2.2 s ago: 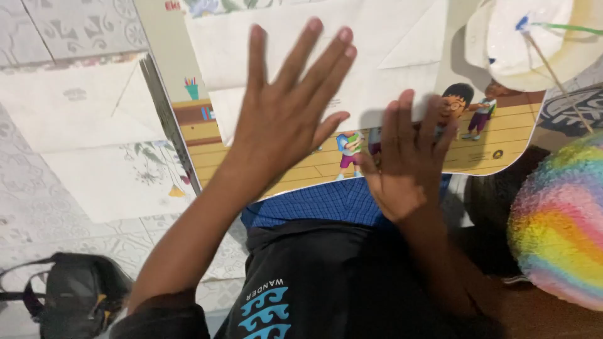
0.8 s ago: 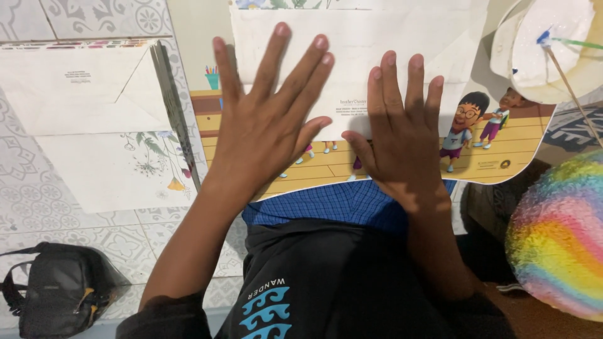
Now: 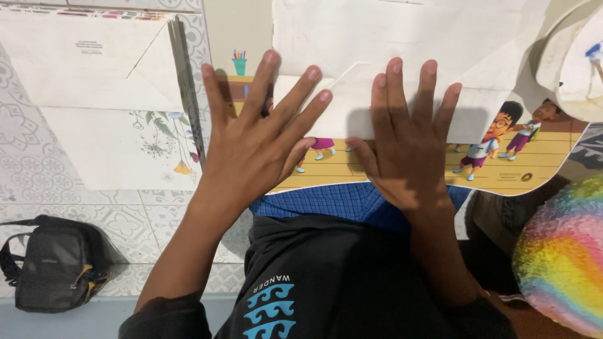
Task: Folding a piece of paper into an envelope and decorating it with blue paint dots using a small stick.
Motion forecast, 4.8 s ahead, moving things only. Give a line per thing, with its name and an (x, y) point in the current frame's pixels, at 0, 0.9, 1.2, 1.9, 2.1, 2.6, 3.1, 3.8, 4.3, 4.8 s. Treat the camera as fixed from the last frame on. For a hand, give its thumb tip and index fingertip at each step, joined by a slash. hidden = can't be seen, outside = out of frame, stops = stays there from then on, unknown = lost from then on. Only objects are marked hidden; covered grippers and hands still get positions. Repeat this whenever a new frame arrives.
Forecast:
left hand: (321, 138)/(332, 89) (303, 158)/(303, 118) (371, 116)/(384, 56) (415, 132)/(449, 85) (421, 136)/(453, 85) (425, 140)/(456, 84) (431, 140)/(455, 85) (415, 138)/(457, 70) (415, 137)/(456, 68) (430, 136)/(457, 70)
right hand: (346, 138)/(378, 77) (345, 139)/(374, 80) (347, 142)/(381, 85) (398, 148)/(439, 104) (408, 156)/(453, 118) (383, 157)/(429, 114) (414, 155)/(468, 125) (392, 141)/(438, 100) (418, 160)/(468, 128) (390, 151)/(441, 107)

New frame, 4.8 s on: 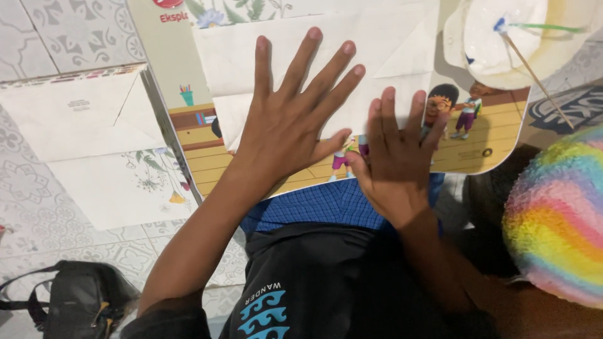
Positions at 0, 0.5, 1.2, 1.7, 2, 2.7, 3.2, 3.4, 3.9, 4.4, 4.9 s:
left hand: (357, 127)/(363, 65) (318, 125)/(313, 68) (304, 132)/(283, 64) (268, 160)/(250, 100) (253, 167)/(241, 114) (250, 184)/(239, 135) (233, 193)/(222, 151) (260, 169)/(244, 130) (302, 126)/(300, 71) (340, 130)/(349, 78) (344, 126)/(344, 70)
right hand: (342, 149)/(375, 101) (340, 143)/(371, 94) (298, 137)/(327, 82) (298, 142)/(320, 81) (296, 140)/(321, 81) (296, 141)/(320, 84) (294, 142)/(317, 84) (295, 141)/(317, 85) (320, 145)/(348, 91) (349, 152)/(374, 101) (395, 145)/(434, 109)

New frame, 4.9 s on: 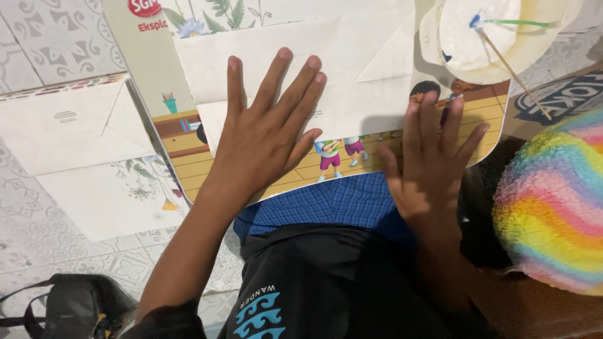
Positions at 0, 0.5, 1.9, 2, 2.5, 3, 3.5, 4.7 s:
white floral paper bag: (297, 52) (272, 59) (210, 92) (201, 112) (207, 108) (258, 110) (287, 118) (286, 118)
left hand: (324, 126)/(321, 71) (325, 157)/(326, 117) (128, 187)/(96, 140) (119, 185)/(93, 132) (62, 141)/(51, 90) (133, 72)/(84, 23) (273, 123)/(247, 59) (252, 113)/(236, 88)
right hand: (378, 143)/(412, 107) (349, 141)/(354, 135) (269, 111)/(266, 106) (252, 72)/(238, 41) (260, 31)/outside (339, 79)/(319, 53) (291, 124)/(295, 64) (273, 135)/(283, 71)

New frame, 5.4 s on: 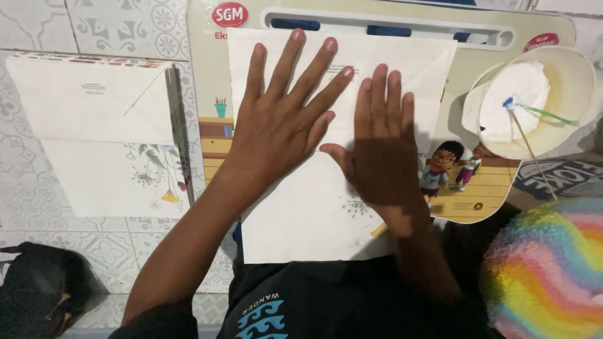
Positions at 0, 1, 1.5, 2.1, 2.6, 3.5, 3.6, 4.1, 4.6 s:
left hand: (332, 112)/(349, 67) (333, 116)/(345, 71) (305, 140)/(307, 93) (256, 103)/(250, 56) (267, 112)/(249, 57) (294, 151)/(292, 103) (292, 150)/(291, 105) (305, 104)/(295, 105) (307, 101)/(331, 61)
right hand: (321, 143)/(366, 86) (296, 163)/(347, 109) (282, 171)/(316, 99) (285, 168)/(309, 98) (278, 170)/(300, 107) (305, 172)/(338, 109) (300, 170)/(339, 108) (300, 166)/(341, 107) (319, 145)/(375, 87)

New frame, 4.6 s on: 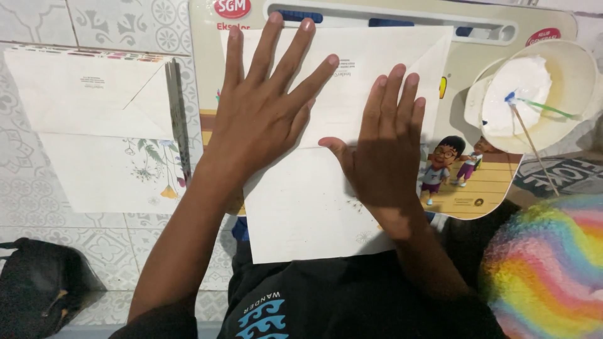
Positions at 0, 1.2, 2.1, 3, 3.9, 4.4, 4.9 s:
left hand: (311, 95)/(336, 55) (331, 94)/(350, 52) (327, 99)/(322, 40) (301, 95)/(321, 42) (294, 81)/(286, 27) (311, 83)/(291, 25) (338, 124)/(342, 74)
right hand: (323, 140)/(379, 82) (346, 74)/(432, 25) (295, 152)/(343, 86) (327, 97)/(394, 30) (312, 148)/(371, 84) (292, 171)/(336, 104) (317, 170)/(370, 112)

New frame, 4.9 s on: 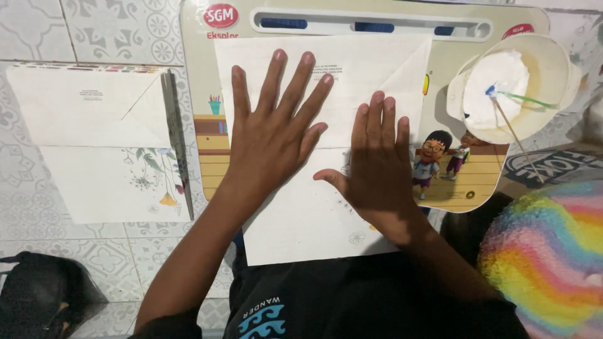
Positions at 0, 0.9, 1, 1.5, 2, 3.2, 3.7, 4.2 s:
white floral paper bag: (325, 146) (319, 150) (319, 151) (321, 148) (323, 149) (313, 153) (300, 161) (303, 172)
left hand: (328, 123)/(329, 75) (287, 162)/(275, 117) (287, 155)/(276, 124) (329, 128)/(332, 77) (329, 125)/(320, 68) (218, 149)/(180, 111) (229, 166)/(188, 126) (233, 185)/(195, 146)
right hand: (311, 170)/(359, 111) (325, 161)/(382, 99) (326, 160)/(381, 99) (314, 160)/(358, 88) (326, 101)/(395, 46) (386, 138)/(427, 100) (385, 144)/(402, 118) (396, 153)/(400, 130)

